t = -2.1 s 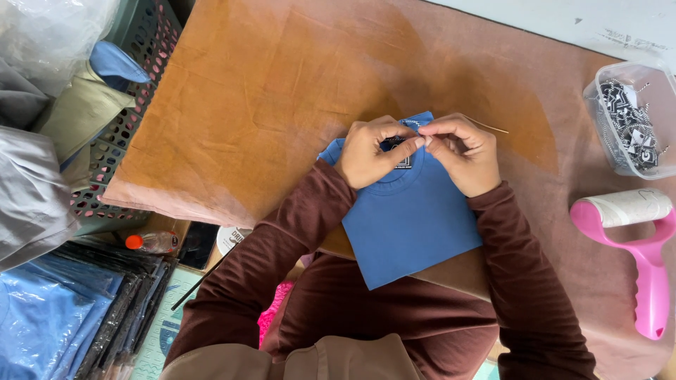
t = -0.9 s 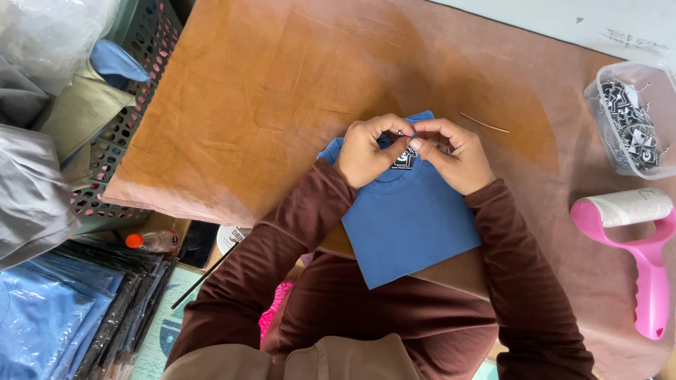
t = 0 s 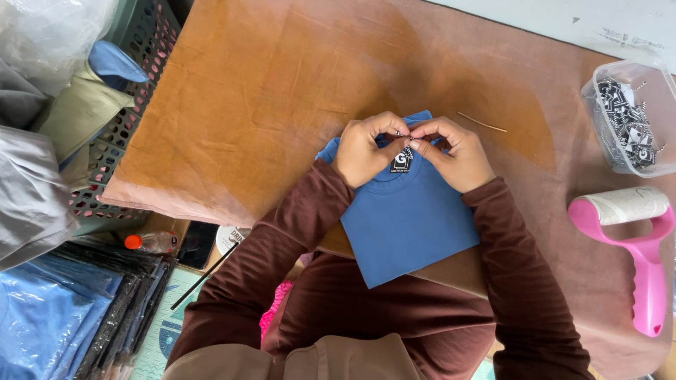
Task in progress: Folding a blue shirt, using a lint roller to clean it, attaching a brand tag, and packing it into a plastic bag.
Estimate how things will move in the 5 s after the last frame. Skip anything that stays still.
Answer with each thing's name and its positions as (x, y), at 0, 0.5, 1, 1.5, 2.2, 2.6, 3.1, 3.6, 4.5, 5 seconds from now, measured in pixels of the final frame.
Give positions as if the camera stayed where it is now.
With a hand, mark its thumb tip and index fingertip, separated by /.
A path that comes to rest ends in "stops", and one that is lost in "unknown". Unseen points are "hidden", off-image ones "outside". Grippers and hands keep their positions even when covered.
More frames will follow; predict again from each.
left hand: (411, 142)/(413, 134) (410, 136)/(411, 128) (409, 140)/(410, 131) (402, 135)/(403, 139) (408, 135)/(403, 151) (411, 141)/(402, 153) (413, 138)/(415, 146) (420, 134)/(412, 129) (414, 138)/(407, 136) (406, 139)/(410, 129)
right hand: (411, 141)/(413, 135) (403, 142)/(412, 142) (408, 141)/(411, 147) (404, 143)/(409, 131) (414, 134)/(409, 134) (416, 130)/(411, 150) (414, 131)/(412, 134) (419, 128)/(417, 132) (407, 135)/(412, 134) (411, 133)/(417, 130)

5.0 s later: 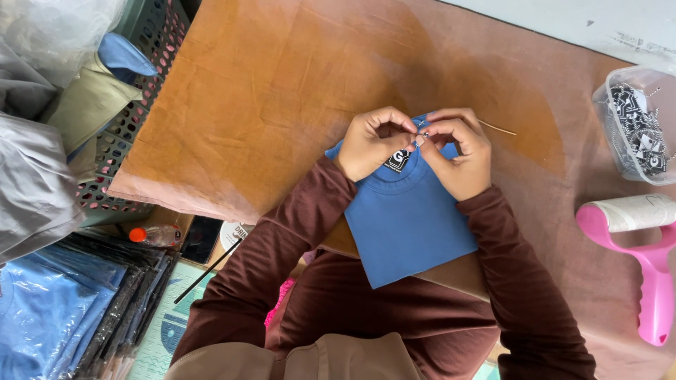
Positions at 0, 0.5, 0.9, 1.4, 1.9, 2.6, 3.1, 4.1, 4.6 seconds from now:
left hand: (414, 139)/(419, 129) (413, 146)/(419, 137) (414, 145)/(416, 136) (413, 145)/(417, 138) (414, 144)/(416, 135) (415, 143)/(418, 137) (417, 139)/(415, 129) (414, 144)/(414, 129) (411, 153)/(410, 141)
right hand: (420, 133)/(426, 131) (418, 138)/(421, 137) (417, 139)/(421, 137) (417, 145)/(423, 139) (422, 140)/(426, 135) (423, 150)/(420, 147) (419, 151)/(420, 145) (415, 145)/(415, 138) (437, 124)/(440, 121)

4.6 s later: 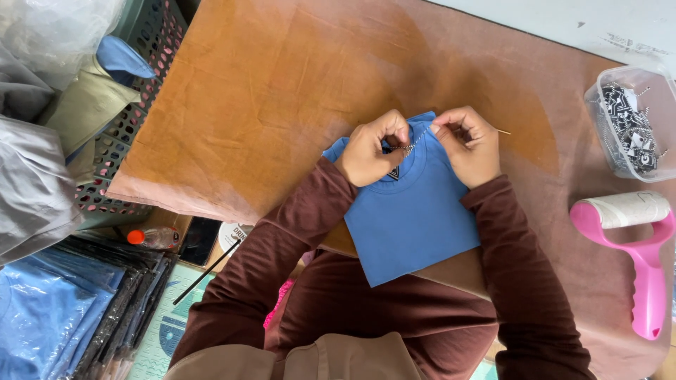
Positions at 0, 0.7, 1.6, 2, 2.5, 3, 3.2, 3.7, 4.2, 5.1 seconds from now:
black brand tag with ball chain: (394, 169) (390, 137) (402, 169) stops
clear plastic bag: hidden hidden hidden hidden hidden (516, 344) outside (465, 368) (373, 177) (245, 204)
left hand: (407, 152)/(406, 140) (392, 132)/(395, 115) (403, 258)/(387, 192) (357, 282)/(342, 203) (353, 281)/(344, 209) (360, 273)/(365, 205) (369, 301)/(369, 226) outside/(417, 338) (323, 181)/(324, 149) (199, 149)/(199, 145)
right hand: (432, 123)/(435, 120) (413, 141)/(429, 127) (383, 228)/(396, 177) (421, 247)/(442, 202) (516, 348)/(547, 347) (482, 366)/(490, 363) outside outside/(418, 361) (397, 182)/(407, 146) (447, 154)/(445, 150)

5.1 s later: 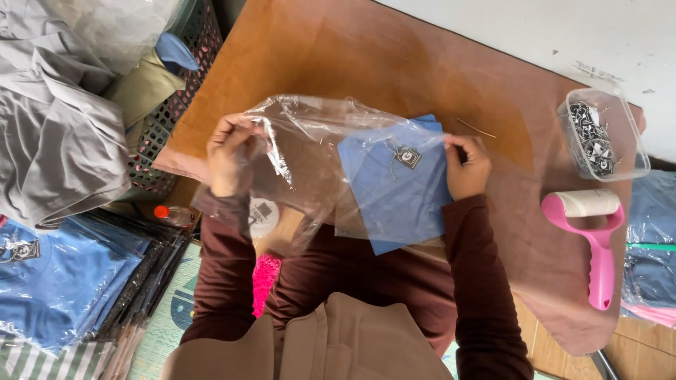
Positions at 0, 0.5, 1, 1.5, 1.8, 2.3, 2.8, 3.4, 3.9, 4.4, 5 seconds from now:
folded blue shirt: (397, 184) (397, 184) (397, 184) (397, 184) (397, 184) (407, 179) (414, 179) (548, 107) (440, 178) (441, 171) (460, 179)
black brand tag with ball chain: (407, 156) (407, 156) (407, 156) (407, 156) (407, 156) (407, 156) (407, 156) (500, 128) hidden hidden (438, 239)
clear plastic bag: (285, 169) (308, 131) (327, 133) (327, 128) (296, 131) (273, 102) (273, 95) stops
clear plastic bag: (391, 174) (507, 255) (505, 329) stops
left hand: (252, 122)/(251, 118) (250, 113)/(256, 105) (283, 111)/(315, 88) (330, 159)/(318, 123) (273, 142)/(293, 127) (302, 141)/(301, 101) (393, 165)/(399, 104) (466, 102)/(496, 87) (395, 208)/(408, 204) (432, 204)/(445, 203) (292, 163)/(293, 159)
right hand: (448, 143)/(446, 138) (577, 274)/(576, 278) unknown

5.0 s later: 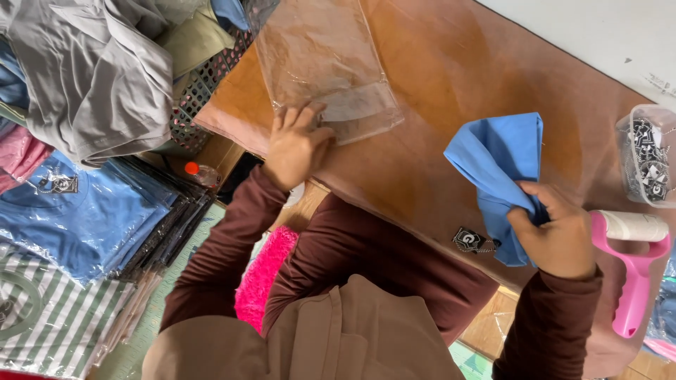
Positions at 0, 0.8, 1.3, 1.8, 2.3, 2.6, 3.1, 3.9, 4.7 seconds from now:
folded blue shirt: (505, 182) (416, 182) (473, 197) (528, 177) (458, 153) (444, 145) (449, 107) (461, 121) (463, 119)
black brand tag with ball chain: (468, 240) (422, 247) (418, 245) (428, 238) (438, 230) (438, 230) (438, 230) (459, 209) hidden
clear plastic bag: (325, 65) (386, 80) (482, 125) (567, 154) (460, 145) (452, 137) (452, 123) (463, 139) (462, 132)
left hand: (331, 140)/(333, 136) (366, 140)/(383, 122) (460, 179)/(490, 169) (509, 251)/(542, 258) (444, 204)/(483, 186) (423, 196)/(429, 185) (415, 179)/(420, 180) (429, 184)/(438, 165) (443, 164)/(442, 156)
right hand: (520, 207)/(518, 188) (443, 203)/(428, 184) (478, 217)/(478, 200) (501, 182)/(531, 168) (465, 166)/(461, 144) (418, 180)/(423, 145) (420, 133)/(426, 102) (443, 211)/(454, 189) (452, 182)/(458, 181)

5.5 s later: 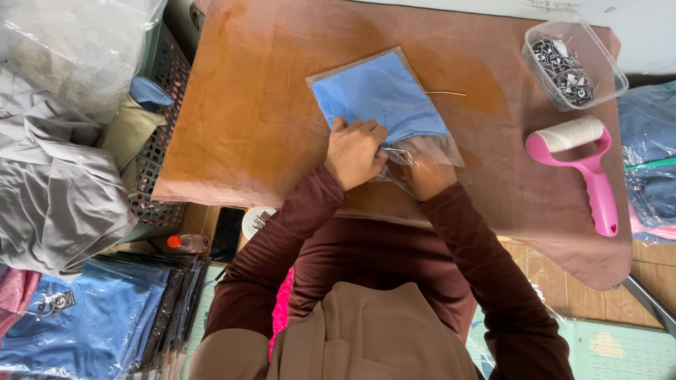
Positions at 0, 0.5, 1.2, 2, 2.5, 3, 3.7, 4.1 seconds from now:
folded blue shirt: (376, 103) (377, 105) (375, 107) (374, 108) (374, 113) (377, 121) (371, 124) (371, 124)
black brand tag with ball chain: hidden (401, 151) (387, 154) (383, 165) (381, 173) stops
clear plastic bag: (382, 114) (383, 116) (379, 120) (379, 122) (381, 130) (380, 140) (375, 139) (371, 140)
left hand: (378, 151)/(376, 149) (378, 144)/(376, 141) (370, 142)/(370, 137) (371, 160)/(370, 152) (367, 228)/(366, 202) (347, 213)/(342, 217) (352, 205)/(346, 214) (343, 208)/(337, 214)
right hand: (397, 158)/(398, 149) (400, 153)/(404, 147) (389, 167)/(392, 159) (393, 162)/(394, 157) (444, 220)/(440, 189) (442, 227)/(439, 219) (401, 209)/(394, 199) (375, 212)/(376, 187)

